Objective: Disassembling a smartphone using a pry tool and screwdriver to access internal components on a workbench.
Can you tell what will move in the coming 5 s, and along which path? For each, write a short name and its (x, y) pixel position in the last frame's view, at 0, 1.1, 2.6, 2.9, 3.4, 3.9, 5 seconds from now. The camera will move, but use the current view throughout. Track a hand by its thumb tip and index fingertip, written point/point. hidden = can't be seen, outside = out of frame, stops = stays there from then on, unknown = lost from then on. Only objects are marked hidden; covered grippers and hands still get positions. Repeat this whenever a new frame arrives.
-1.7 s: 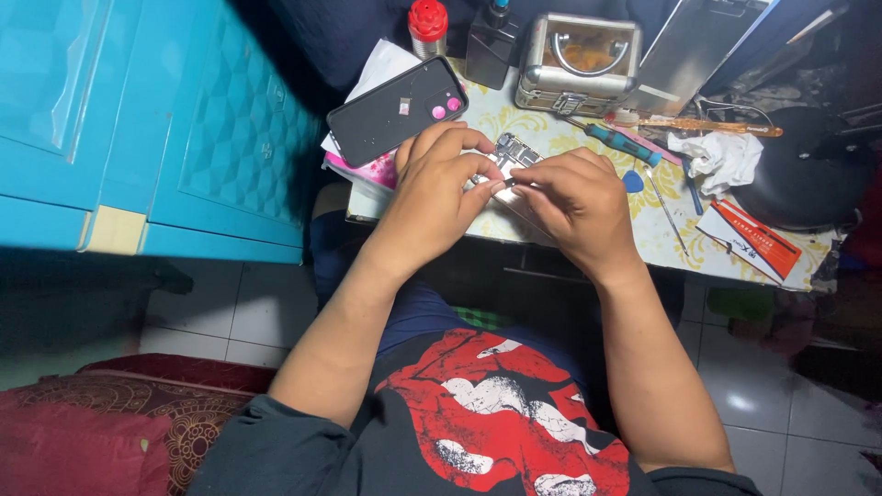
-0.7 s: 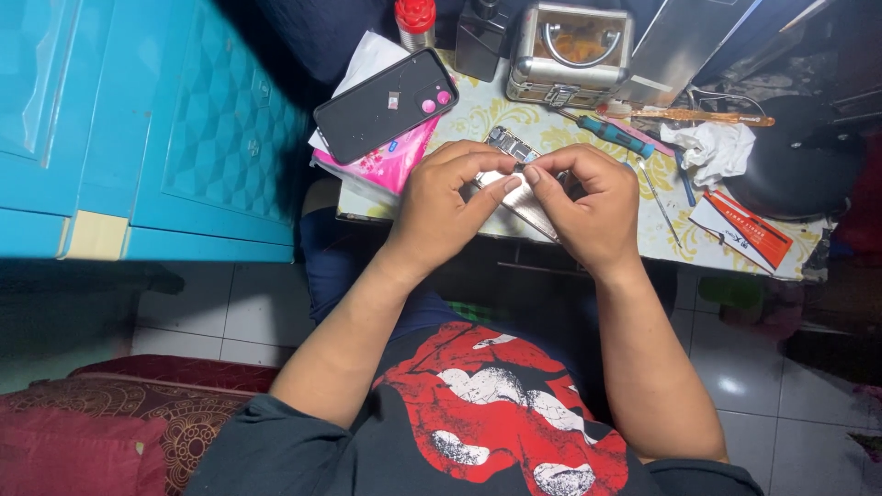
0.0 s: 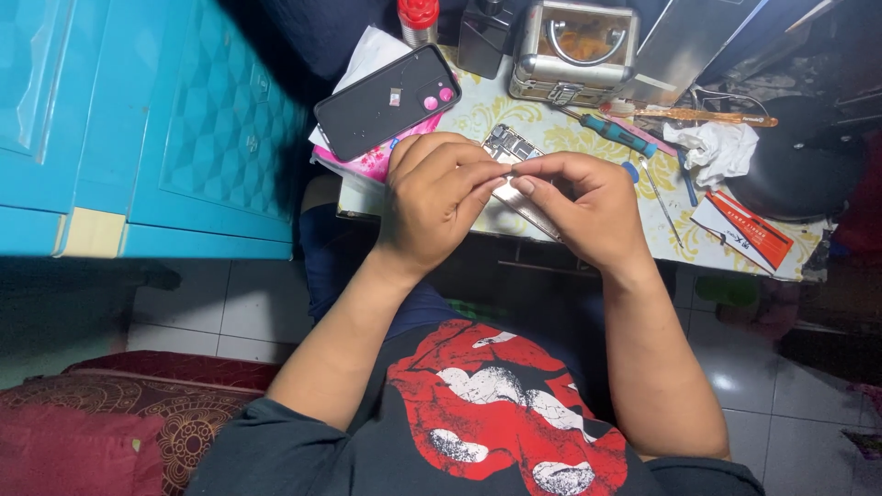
opened smartphone with exposed internals: (521, 185) (523, 196) (528, 206) (526, 205) (527, 206) (527, 201) (505, 184)
tiny dark phone component: (510, 174) (546, 171) hidden hidden hidden hidden hidden
left hand: (503, 175)/(505, 171) (507, 224)/(488, 193) (501, 203)/(489, 171) (502, 203)/(489, 170) (501, 203)/(488, 164) (501, 205)/(489, 160) (513, 226)/(508, 175)
right hand: (519, 179)/(515, 171) (556, 172)/(553, 164) (496, 152)/(498, 135) (499, 152)/(500, 138) (496, 155)/(497, 148) (540, 132)/(526, 126) (622, 154)/(632, 140)

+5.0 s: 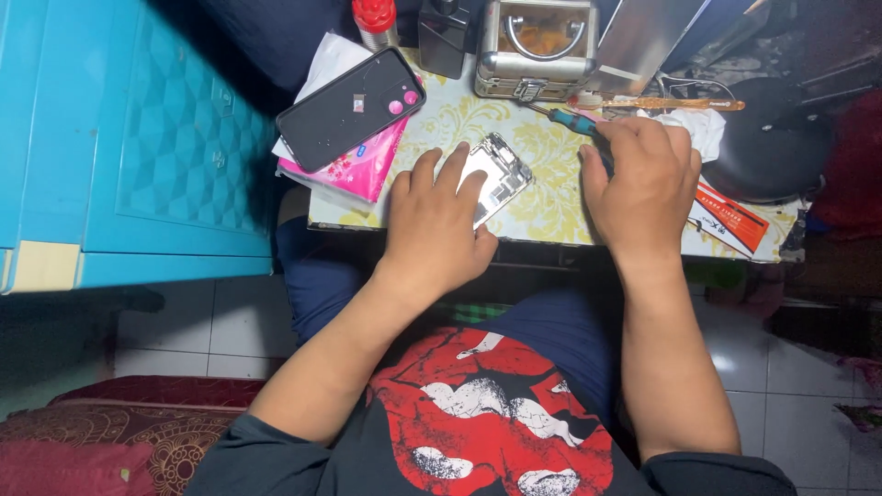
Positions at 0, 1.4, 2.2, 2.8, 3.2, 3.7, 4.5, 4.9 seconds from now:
blue precision screwdriver: (582, 125) (589, 135) (598, 130) (635, 117) (623, 141) (619, 143) stops
left hand: (486, 228)/(478, 177) (341, 175)/(318, 146) (363, 137)/(352, 121) (496, 145)/(499, 139) (499, 159)/(502, 153) stops
right hand: (591, 148)/(600, 134) (615, 124)/(604, 115) (601, 127)/(624, 97) (598, 122)/(729, 104) (588, 141)/(710, 131) (582, 145)/(707, 132) (577, 145)/(704, 138) (580, 143)/(699, 133)

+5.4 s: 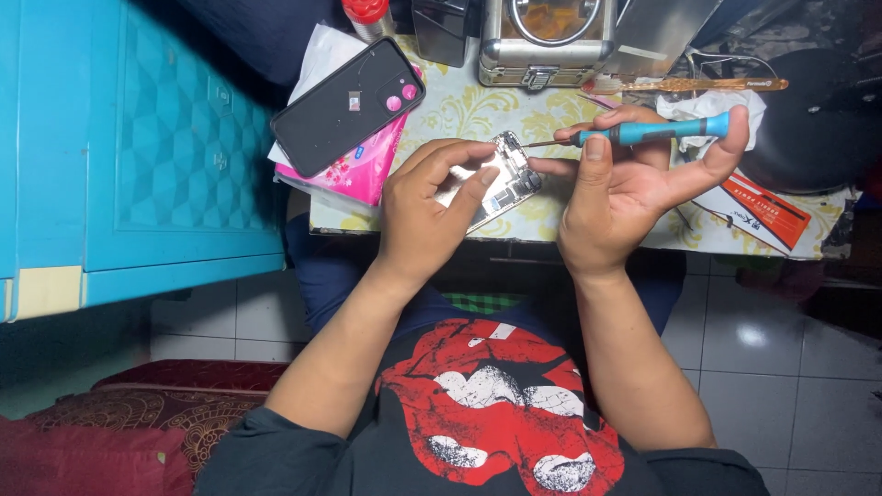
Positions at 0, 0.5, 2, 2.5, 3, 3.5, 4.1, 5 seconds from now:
blue precision screwdriver: (633, 134) (631, 140) (632, 152) (632, 153) (630, 155) (623, 156) (634, 142) (597, 119)
left hand: (490, 171)/(492, 152) (507, 176)/(508, 157) (504, 172)/(512, 163) (505, 175)/(513, 163) (500, 173)/(510, 165) (498, 171)/(507, 162) (497, 177)/(491, 142) (491, 231)/(493, 155)
right hand: (602, 128)/(733, 117) (602, 136)/(728, 117) (597, 150)/(732, 138) (596, 151)/(735, 140) (594, 152)/(733, 142) (586, 156)/(727, 147) (599, 142)/(736, 131) (572, 128)/(652, 91)

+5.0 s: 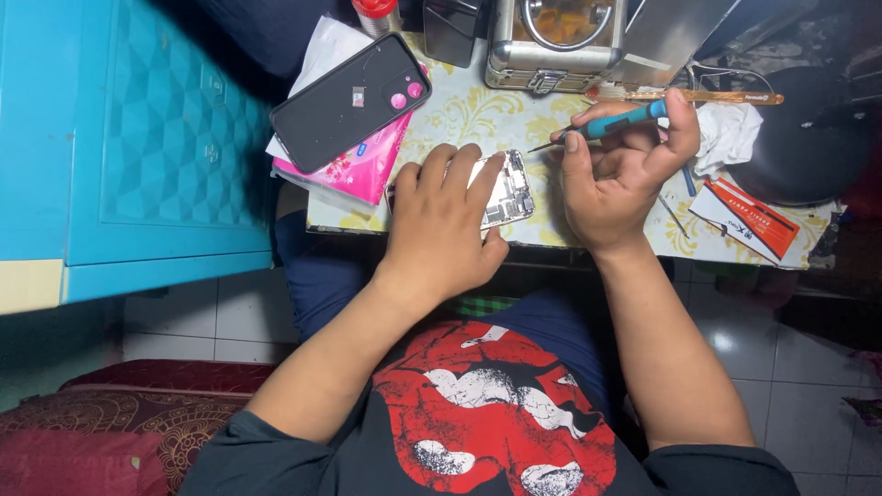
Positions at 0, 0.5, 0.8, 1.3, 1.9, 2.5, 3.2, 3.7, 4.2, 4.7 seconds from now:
opened smartphone with exposed internals: (471, 193) (471, 196) (468, 197) (466, 194) (458, 194) (449, 194) (447, 194) (449, 201) stops
blue precision screwdriver: (606, 124) (589, 132) (605, 127) (619, 124) (615, 122) (576, 121) (570, 123) (548, 121) (538, 132) (526, 139)
left hand: (494, 232)/(500, 157) (497, 228)/(509, 158) (500, 228)/(510, 154) (497, 228)/(517, 159) (509, 229)/(518, 162) (507, 213)/(516, 163) (510, 212)/(517, 162) (511, 215)/(516, 170) (508, 218)/(513, 174) (506, 219)/(519, 168)
right hand: (580, 132)/(665, 99) (565, 141)/(638, 104) (582, 133)/(666, 98) (596, 126)/(689, 94) (590, 125)/(685, 92) (552, 129)/(621, 91) (549, 134)/(610, 98) (545, 124)/(565, 91) (539, 111)/(599, 98) (531, 122)/(597, 115)

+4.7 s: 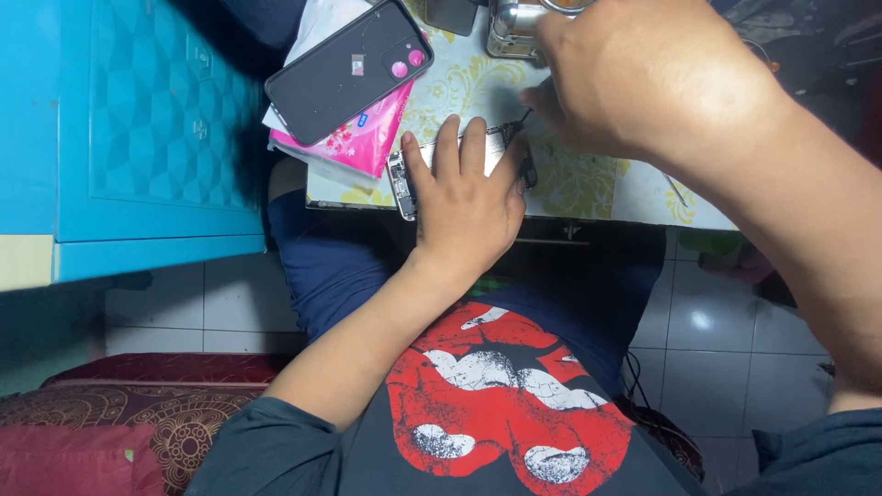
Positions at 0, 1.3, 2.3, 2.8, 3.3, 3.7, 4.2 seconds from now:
blue precision screwdriver: (535, 107) (577, 71) (548, 92) (556, 88) (547, 104) (558, 75) (606, 84)
right hand: (540, 89)/(606, 81) (568, 84)/(615, 36) (540, 88)/(551, 63) (559, 92)/(604, 62) (539, 82)/(631, 74) (555, 97)/(571, 62) (603, 88)/(671, 45)

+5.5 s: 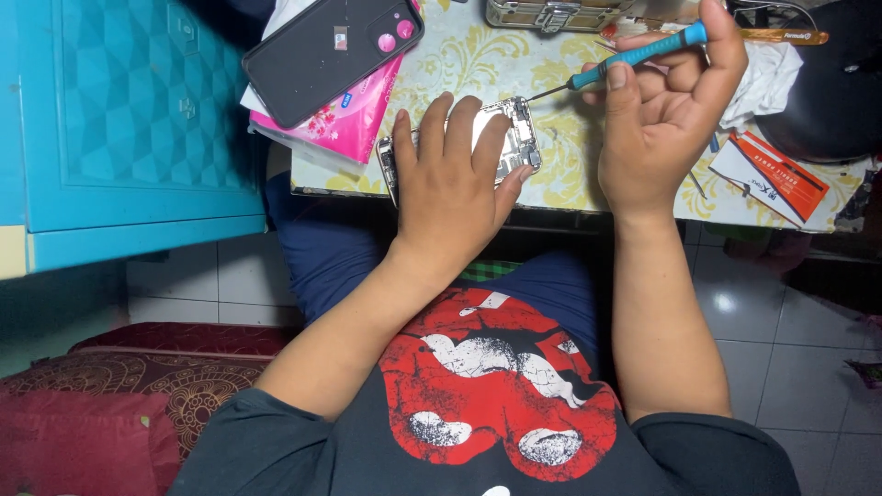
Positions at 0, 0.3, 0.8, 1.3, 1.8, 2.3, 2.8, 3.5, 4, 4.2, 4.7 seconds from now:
blue precision screwdriver: (624, 61) (637, 64) (634, 65) (635, 69) (627, 75) (628, 66) (609, 46) (599, 47) (600, 48) (602, 48) (637, 42)
left hand: (529, 163)/(499, 118) (518, 126)/(516, 102) (527, 116)/(523, 116) (524, 121)/(522, 124) (529, 121)/(519, 117) (534, 167)/(495, 135) (563, 194)/(530, 109) (566, 195)/(526, 104) (567, 192)/(529, 105) (568, 193)/(535, 104) (507, 200)/(496, 140)
right hand: (623, 64)/(712, 12) (643, 56)/(728, 10) (634, 61)/(724, 13) (630, 70)/(722, 20) (623, 77)/(719, 26) (622, 71)/(716, 22) (601, 52)/outside (590, 59)/outside (594, 57)/outside (598, 57)/outside (635, 46)/outside

